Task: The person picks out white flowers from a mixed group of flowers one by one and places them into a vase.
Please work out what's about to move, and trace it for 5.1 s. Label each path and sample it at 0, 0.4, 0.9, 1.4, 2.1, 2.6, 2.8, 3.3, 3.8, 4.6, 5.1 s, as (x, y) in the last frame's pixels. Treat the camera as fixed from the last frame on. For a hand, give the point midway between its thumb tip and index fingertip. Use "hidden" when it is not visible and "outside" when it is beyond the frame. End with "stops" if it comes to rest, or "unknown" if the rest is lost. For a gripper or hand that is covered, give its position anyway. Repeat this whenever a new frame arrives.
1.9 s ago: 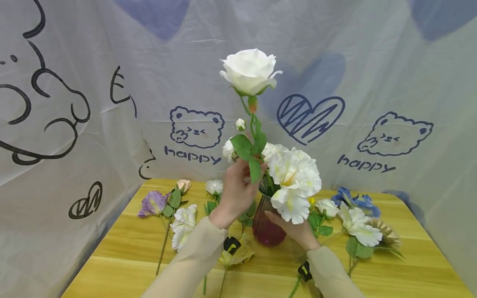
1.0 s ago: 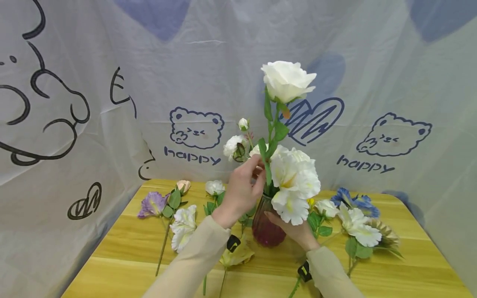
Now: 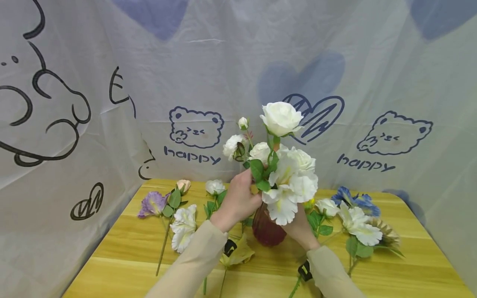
white rose with leaves and a small pink bud: (281, 122) (282, 125) (276, 131) (275, 133) (281, 138) (280, 141) (283, 145) (292, 150) (300, 147) stops
left hand: (266, 178) (267, 179) (266, 180) (259, 169) (266, 166) (266, 171) (269, 173) (270, 179) (240, 181) (184, 215) (175, 235)

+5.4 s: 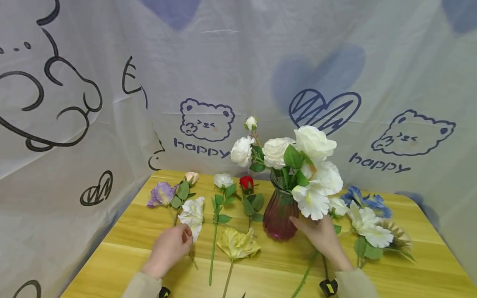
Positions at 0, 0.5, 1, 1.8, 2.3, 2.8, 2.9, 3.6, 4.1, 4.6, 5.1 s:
white iris with yellow streaks: (192, 217) (192, 217) (192, 217) (183, 215) (173, 198) (184, 176) (185, 176) (206, 157) (240, 152) (279, 149) (289, 158)
left hand: (192, 234) (216, 219) (219, 218) (210, 221) (201, 204) (199, 193) (199, 190) (209, 170) (241, 156) (260, 154) (276, 165)
right hand: (292, 202) (291, 223) (285, 227) (283, 228) (283, 227) (288, 224) (291, 221) (293, 207) stops

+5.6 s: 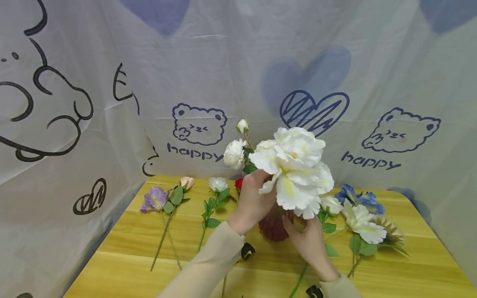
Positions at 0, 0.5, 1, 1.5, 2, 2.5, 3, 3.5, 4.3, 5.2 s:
white iris with yellow streaks: (291, 168) (292, 164) (290, 160) (289, 159) (284, 147) (288, 159) (301, 175) (301, 170) stops
left hand: (277, 173) (273, 173) (273, 170) (275, 171) (272, 167) (276, 173) (278, 185) (275, 190) (223, 206) (203, 233)
right hand: (284, 207) (284, 206) (285, 207) (285, 207) (278, 200) (278, 199) (281, 197) (286, 194) (277, 219) (244, 226)

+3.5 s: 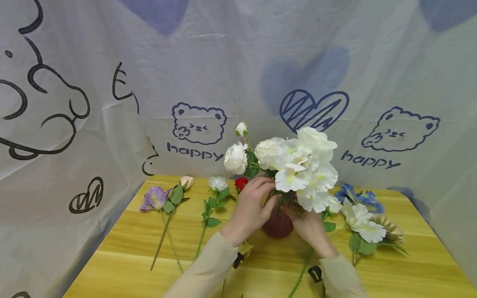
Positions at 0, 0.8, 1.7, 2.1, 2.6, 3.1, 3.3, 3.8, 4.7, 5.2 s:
white iris with yellow streaks: (301, 170) (301, 167) (301, 167) (301, 167) (301, 167) (301, 167) (301, 166) (309, 159) (307, 156) (306, 156)
large white rose with green stem: (218, 185) (218, 185) (218, 185) (218, 185) (218, 184) (217, 185) (214, 185) (204, 157) (201, 114) (151, 81)
left hand: (275, 189) (223, 205) (203, 232) (202, 227) (203, 225) (203, 226) (199, 225) (203, 212) (228, 190) (233, 157)
right hand: (286, 193) (277, 219) (244, 225) (248, 225) (259, 210) (274, 198) (279, 196) (286, 181) (295, 174) (295, 173)

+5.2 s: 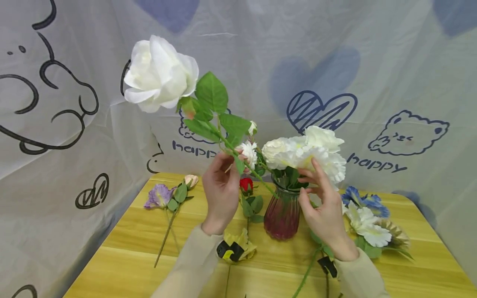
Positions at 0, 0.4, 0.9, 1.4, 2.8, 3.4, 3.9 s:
white iris with yellow streaks: (313, 157) (313, 157) (309, 156) (314, 160) (323, 171) stops
large white rose with green stem: (164, 79) (192, 97) (259, 94) (306, 95) (291, 158) (291, 185) (284, 156)
left hand: (241, 157) (255, 153) (270, 158) (283, 162) (277, 180) (279, 182) (274, 180)
right hand: (302, 174) (303, 174) (302, 174) (303, 176) (294, 201) (291, 210) (289, 210)

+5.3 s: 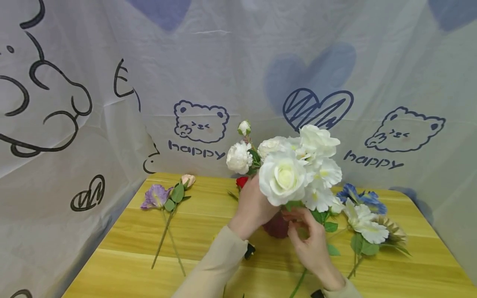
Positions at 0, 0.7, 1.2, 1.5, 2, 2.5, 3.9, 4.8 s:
large white rose with green stem: (283, 178) (279, 177) (279, 177) (279, 177) (279, 177) (279, 177) (267, 159) (262, 158)
white iris with yellow streaks: (365, 223) (365, 223) (365, 223) (365, 223) (365, 223) (368, 219) (404, 184) (413, 183)
left hand: (276, 180) (256, 204) (274, 237) (283, 245) (286, 249) (286, 246) (283, 200) (274, 197)
right hand: (285, 213) (309, 221) (329, 237) (329, 231) (332, 227) (340, 222) (349, 196) (340, 179)

